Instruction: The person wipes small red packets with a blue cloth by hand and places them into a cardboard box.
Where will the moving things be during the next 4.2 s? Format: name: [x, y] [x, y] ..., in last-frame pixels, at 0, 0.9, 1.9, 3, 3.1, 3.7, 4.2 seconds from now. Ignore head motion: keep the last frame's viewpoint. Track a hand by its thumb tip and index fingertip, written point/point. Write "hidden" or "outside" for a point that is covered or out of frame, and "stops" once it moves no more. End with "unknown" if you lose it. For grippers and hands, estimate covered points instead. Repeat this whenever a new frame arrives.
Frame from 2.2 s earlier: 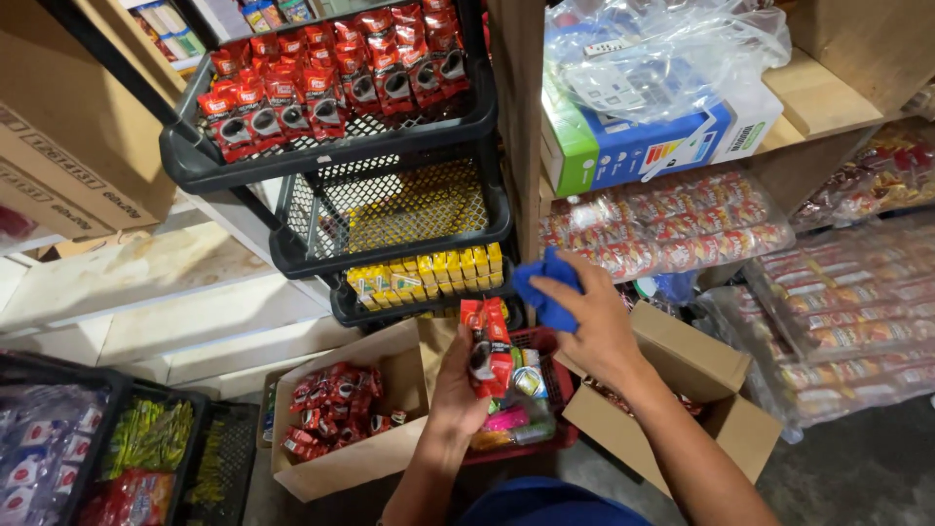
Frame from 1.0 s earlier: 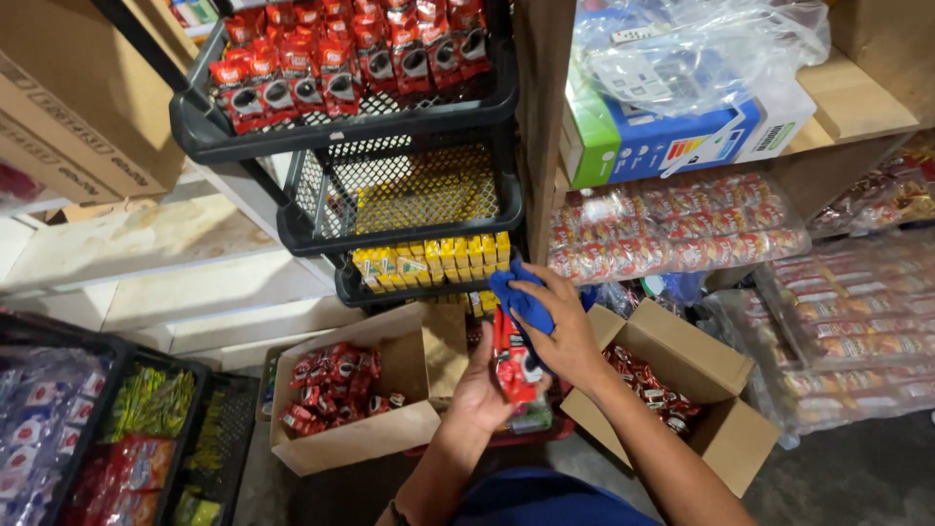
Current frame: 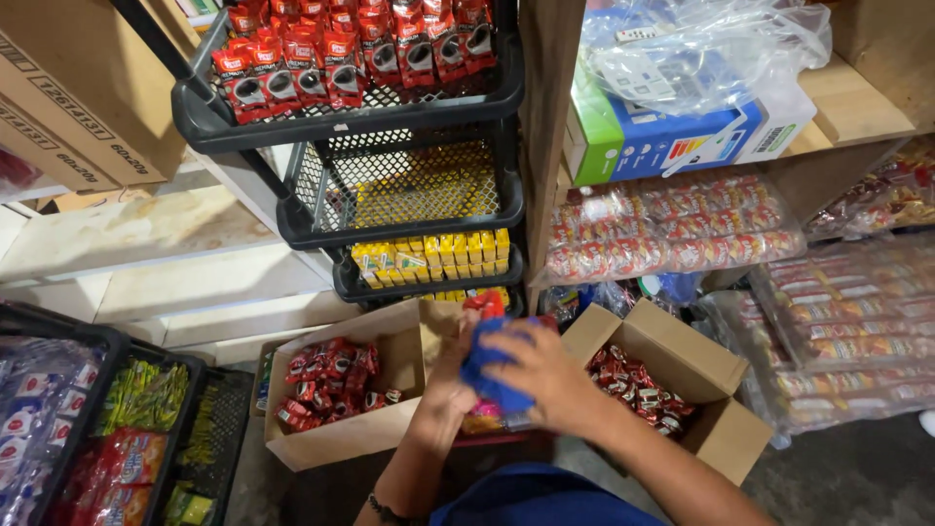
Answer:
blue cloth: [497, 365] [505, 308] [492, 336] [532, 374] [539, 369] [509, 349] [516, 316]
red coffee packet: [485, 319] [498, 355] [490, 365] [479, 334] [485, 335] [482, 310] [460, 352]
left hand: [462, 313]/[483, 322] [451, 320]/[480, 307] [474, 337]/[496, 324] [465, 330]/[473, 321] [449, 327]/[475, 321] [460, 323]/[484, 315] [442, 341]/[460, 316]
right hand: [509, 399]/[484, 368] [505, 336]/[497, 300] [494, 356]/[481, 327] [517, 356]/[513, 340] [523, 348]/[521, 330] [497, 382]/[487, 346] [502, 319]/[507, 308]

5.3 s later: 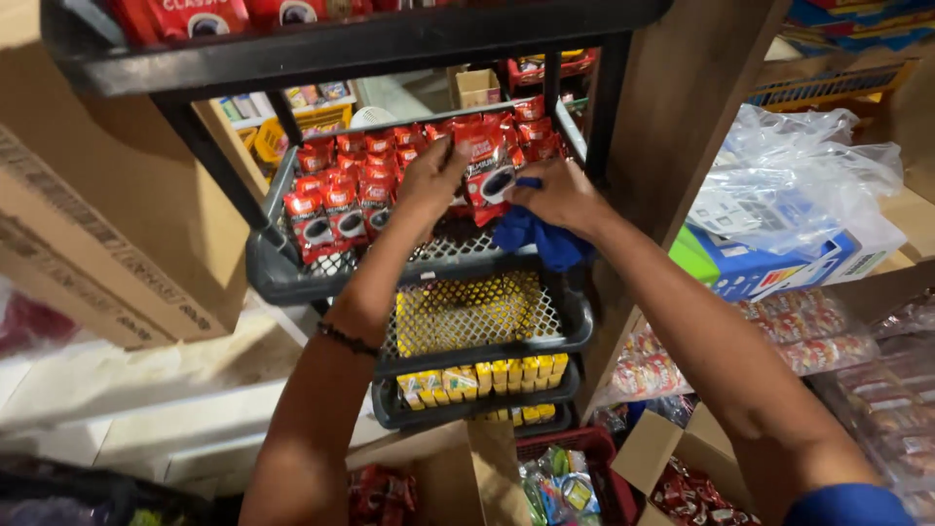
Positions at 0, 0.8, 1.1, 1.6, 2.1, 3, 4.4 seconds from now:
blue cloth: [538, 237] [507, 250] [504, 252] [509, 251] [500, 249] [503, 247] [543, 475]
red coffee packet: [486, 172] [468, 206] [466, 208] [468, 210] [466, 215] [462, 216] [462, 201]
left hand: [469, 144]/[458, 137] [439, 218]/[441, 197] [442, 217]/[442, 189] [441, 223]/[442, 180] [439, 237]/[445, 184] [441, 250]/[437, 199] [499, 455]/[503, 444]
right hand: [508, 196]/[512, 195] [483, 223]/[485, 215] [481, 230]/[485, 220] [480, 231]/[493, 225] [476, 224]/[487, 218] [477, 215]/[481, 207] [545, 482]/[527, 438]

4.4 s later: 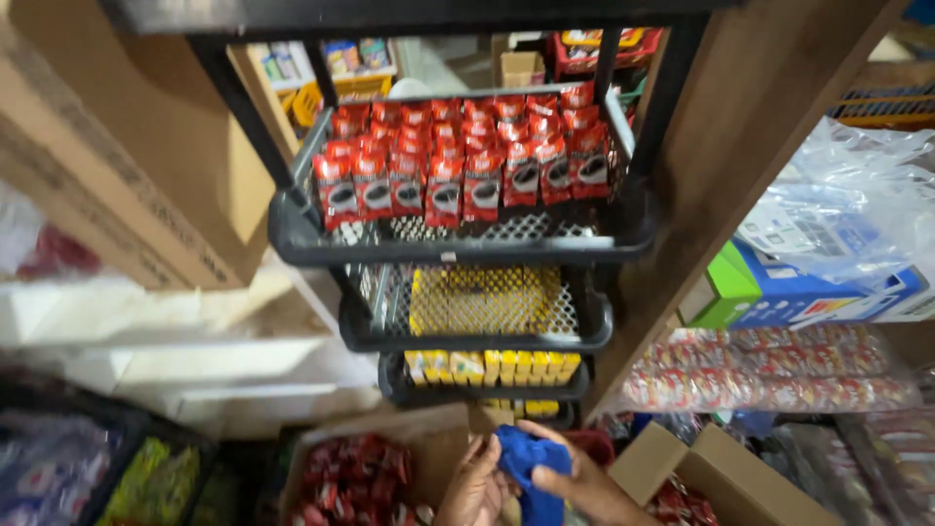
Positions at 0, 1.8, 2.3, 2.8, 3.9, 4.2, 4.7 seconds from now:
blue cloth: [533, 470] outside outside outside outside outside outside
red coffee packet: hidden hidden hidden [392, 507] outside outside outside
left hand: [492, 446]/[498, 436] [405, 513]/[394, 510] [388, 497]/[393, 473] [367, 508]/[366, 510] outside outside outside
right hand: [535, 478]/[522, 432] outside unknown

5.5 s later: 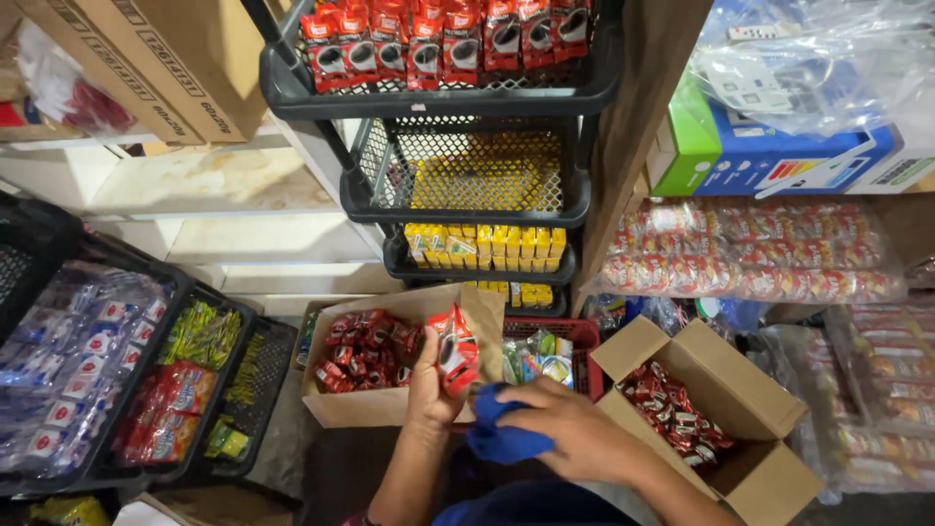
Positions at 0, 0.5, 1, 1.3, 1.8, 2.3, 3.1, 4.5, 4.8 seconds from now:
blue cloth: [505, 427] [524, 411] [534, 374] [511, 369] [446, 319] [449, 313] [483, 297] [464, 287] [436, 316]
red coffee packet: [454, 351] [485, 360] [492, 350] [483, 329] [442, 337] [440, 334] [463, 313] [458, 335] [452, 324]
left hand: [426, 331]/[454, 329] [463, 334]/[481, 324] [476, 325]/[494, 316] [460, 301]/[487, 301] [447, 289]/[476, 309] [438, 298]/[457, 308] [460, 298]/[461, 293] [429, 296]/[466, 300] [415, 298]/[448, 297]
right hand: [534, 444]/[502, 426] [544, 422]/[495, 370] [525, 412]/[509, 342] [529, 383]/[503, 316] [458, 357]/[431, 323] [449, 343]/[432, 325] [474, 325]/[474, 289] [466, 315]/[452, 284] [432, 343]/[426, 322]

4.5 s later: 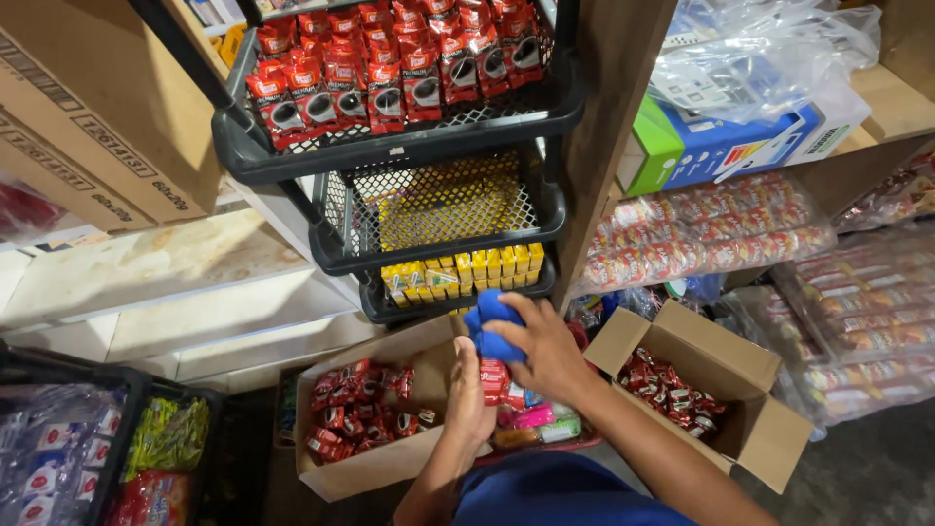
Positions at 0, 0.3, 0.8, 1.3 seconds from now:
blue cloth: [497, 327] [477, 363] [529, 370] [528, 327]
red coffee packet: [497, 377] [487, 366] [471, 350] [493, 362]
left hand: [460, 343]/[494, 338] [439, 347]/[469, 337] [434, 339]/[481, 332] [474, 338]/[499, 338]
right hand: [504, 356]/[485, 327] [480, 393]/[467, 372] [554, 404]/[517, 372] [547, 366]/[514, 326]

